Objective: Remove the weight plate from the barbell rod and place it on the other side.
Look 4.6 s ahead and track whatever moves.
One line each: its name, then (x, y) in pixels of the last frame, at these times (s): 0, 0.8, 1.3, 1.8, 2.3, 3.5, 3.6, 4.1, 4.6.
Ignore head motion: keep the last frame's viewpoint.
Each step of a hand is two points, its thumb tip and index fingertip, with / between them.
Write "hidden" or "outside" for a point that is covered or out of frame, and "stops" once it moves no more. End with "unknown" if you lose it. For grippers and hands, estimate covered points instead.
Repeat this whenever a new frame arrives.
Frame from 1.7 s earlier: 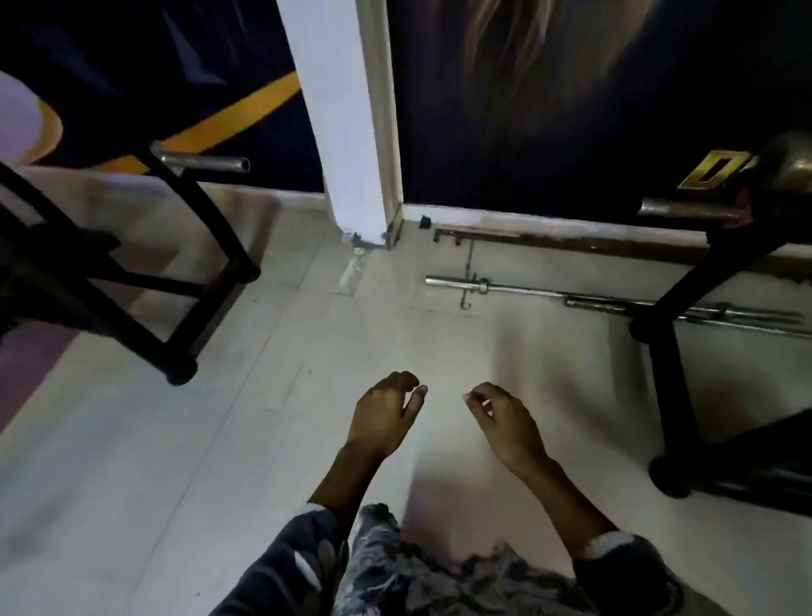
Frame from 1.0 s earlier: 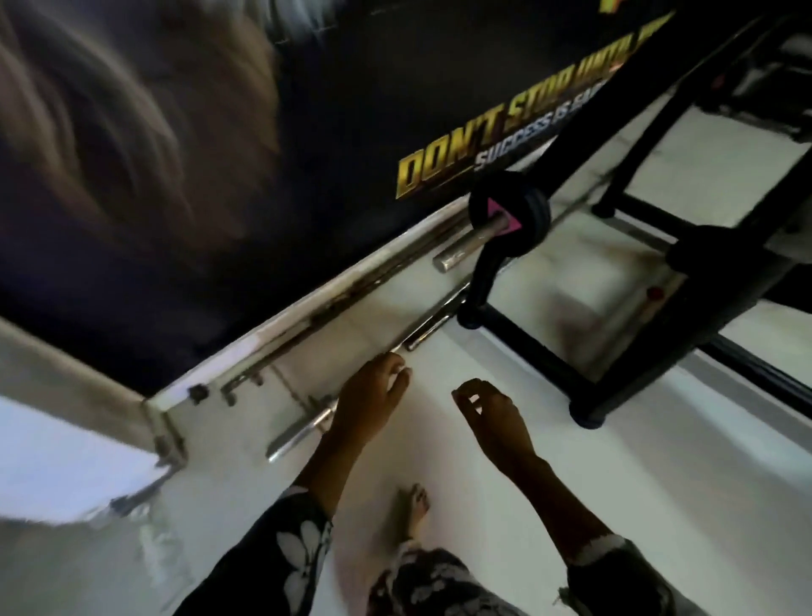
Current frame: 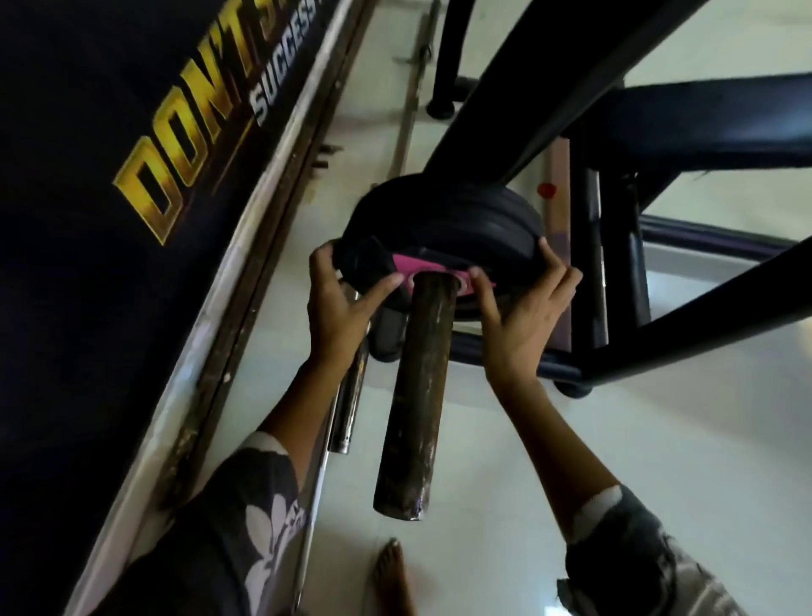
black weight plate with pink triangle: (436, 264) (417, 416) hidden hidden hidden hidden hidden hidden hidden
left hand: (399, 279)/(350, 244) (379, 409)/(346, 388) unknown
right hand: (470, 266)/(535, 242) (464, 410)/(490, 395) unknown

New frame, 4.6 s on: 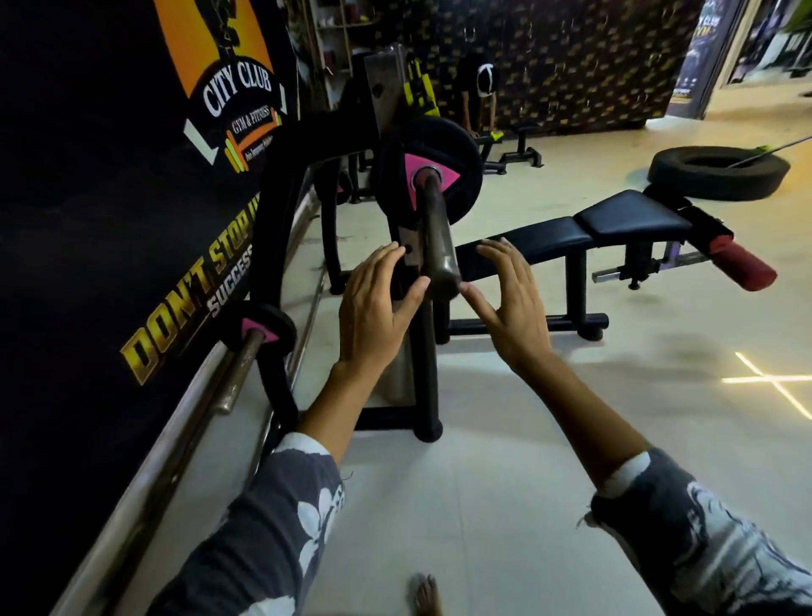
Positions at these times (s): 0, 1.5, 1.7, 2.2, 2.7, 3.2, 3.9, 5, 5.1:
black weight plate with pink triangle: (259, 330) (257, 325) (257, 325) (231, 384) (200, 427) (407, 370) (441, 269) (430, 175) (430, 176)
left hand: (423, 279)/(402, 253) (235, 328)/(224, 323) (240, 318)/(235, 313) (207, 371)/(204, 378) (158, 404)/(160, 412) (363, 328)/(344, 352) (407, 222)/(383, 257) (407, 139)/(387, 140) (407, 140)/(387, 141)
right hand: (456, 281)/(474, 250) (267, 319)/(284, 313) (267, 316)/(274, 312) (247, 375)/(258, 369) (222, 408)/(238, 405) (450, 333)/(461, 339) (485, 217)/(492, 244) (459, 145)/(471, 140) (459, 145)/(471, 139)

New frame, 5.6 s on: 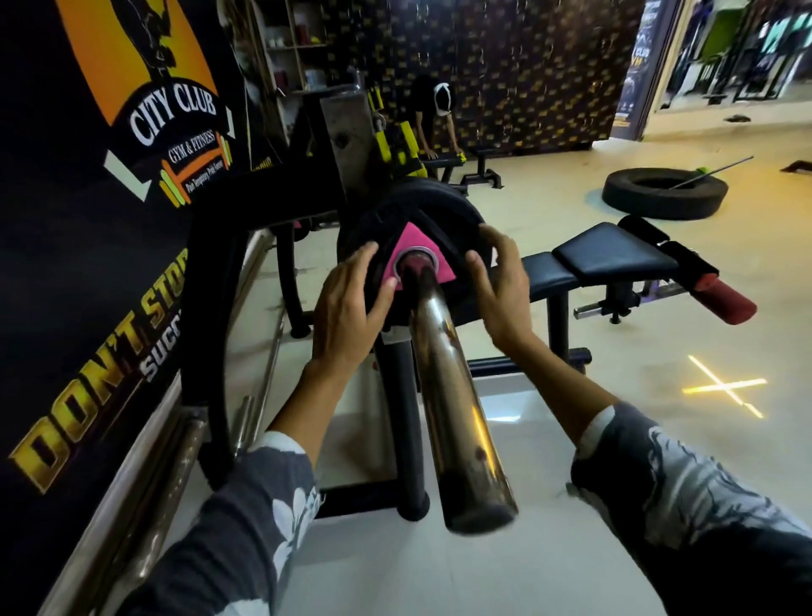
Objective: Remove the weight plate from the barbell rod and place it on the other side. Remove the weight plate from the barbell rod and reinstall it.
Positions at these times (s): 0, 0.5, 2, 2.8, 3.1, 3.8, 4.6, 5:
left hand: (391, 278)/(371, 245) outside/(495, 584) outside outside outside (722, 170)/(715, 174) (567, 154)/(565, 157) (506, 145)/(504, 149)
right hand: (469, 251)/(478, 229) outside/(610, 582) outside outside outside (734, 166)/(731, 170) (573, 147)/(570, 152) (511, 139)/(510, 143)

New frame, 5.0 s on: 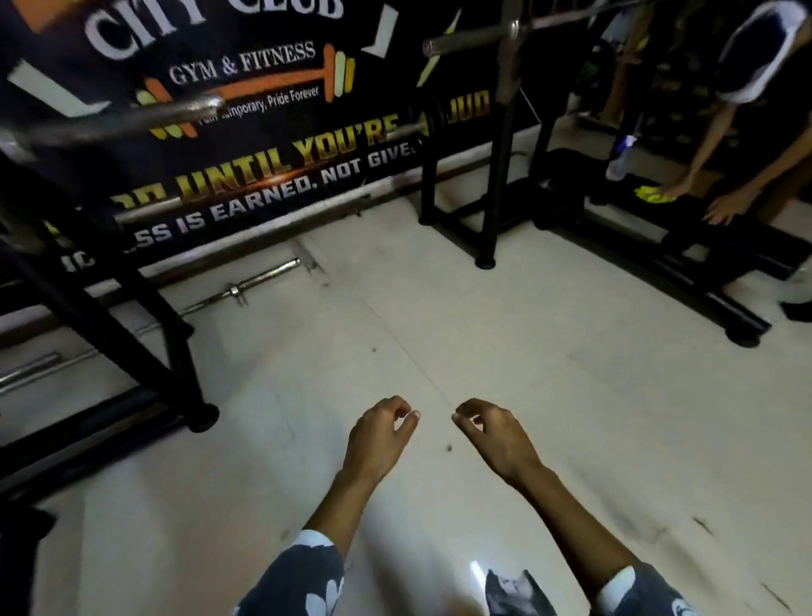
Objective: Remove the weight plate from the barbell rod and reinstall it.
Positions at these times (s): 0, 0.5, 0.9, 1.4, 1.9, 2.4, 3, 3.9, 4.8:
black weight plate with pink triangle: hidden (108, 225) (108, 225) (108, 225) (108, 225) (108, 225) (115, 217) (142, 208) (233, 100)
left hand: (414, 411)/(408, 415) (402, 229)/(399, 236) (363, 184)/(360, 191) (288, 154)/(288, 161) (205, 167)/(205, 172) (118, 214)/(99, 219) (111, 201)/(106, 212) (139, 205)/(130, 211) (231, 94)/(235, 114)
right hand: (453, 412)/(455, 416) (429, 220)/(429, 227) (376, 175)/(377, 181) (300, 142)/(300, 148) (207, 147)/(207, 151) (109, 195)/(100, 195) (109, 199)/(104, 201) (133, 187)/(134, 197) (221, 81)/(220, 97)

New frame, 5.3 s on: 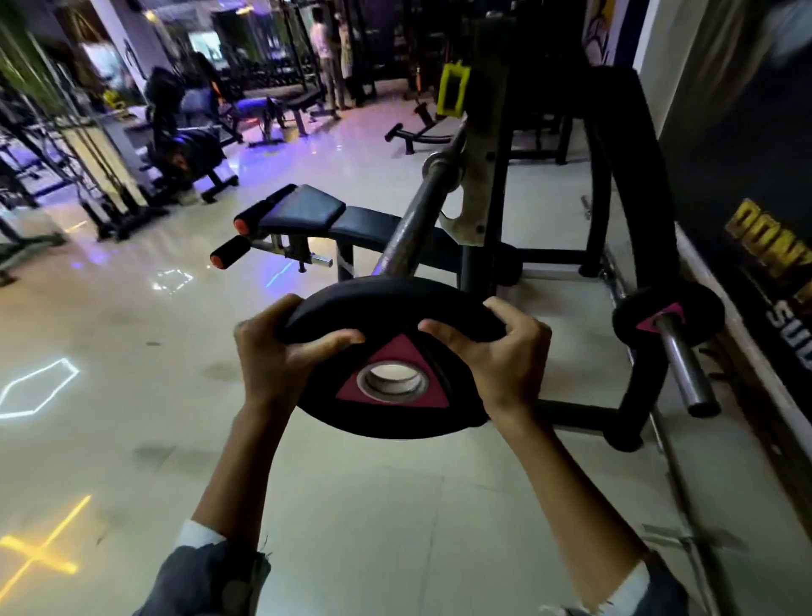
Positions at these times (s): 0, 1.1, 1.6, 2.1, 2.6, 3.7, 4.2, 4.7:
black weight plate with pink triangle: (393, 362) (426, 230) (449, 178) stops
left hand: (358, 327)/(302, 341) (391, 183)/(376, 190) (428, 134)/(405, 147) (414, 147)/(399, 135) (375, 269)/(370, 254) (662, 388)/(648, 375) (654, 311)/(629, 297) (663, 312)/(648, 305)
right hand: (422, 322)/(477, 345) (437, 186)/(469, 216) (465, 135)/(486, 159) (466, 152)/(489, 134) (415, 270)/(440, 248) (708, 399)/(716, 396) (704, 312)/(728, 303) (696, 310)/(709, 315)

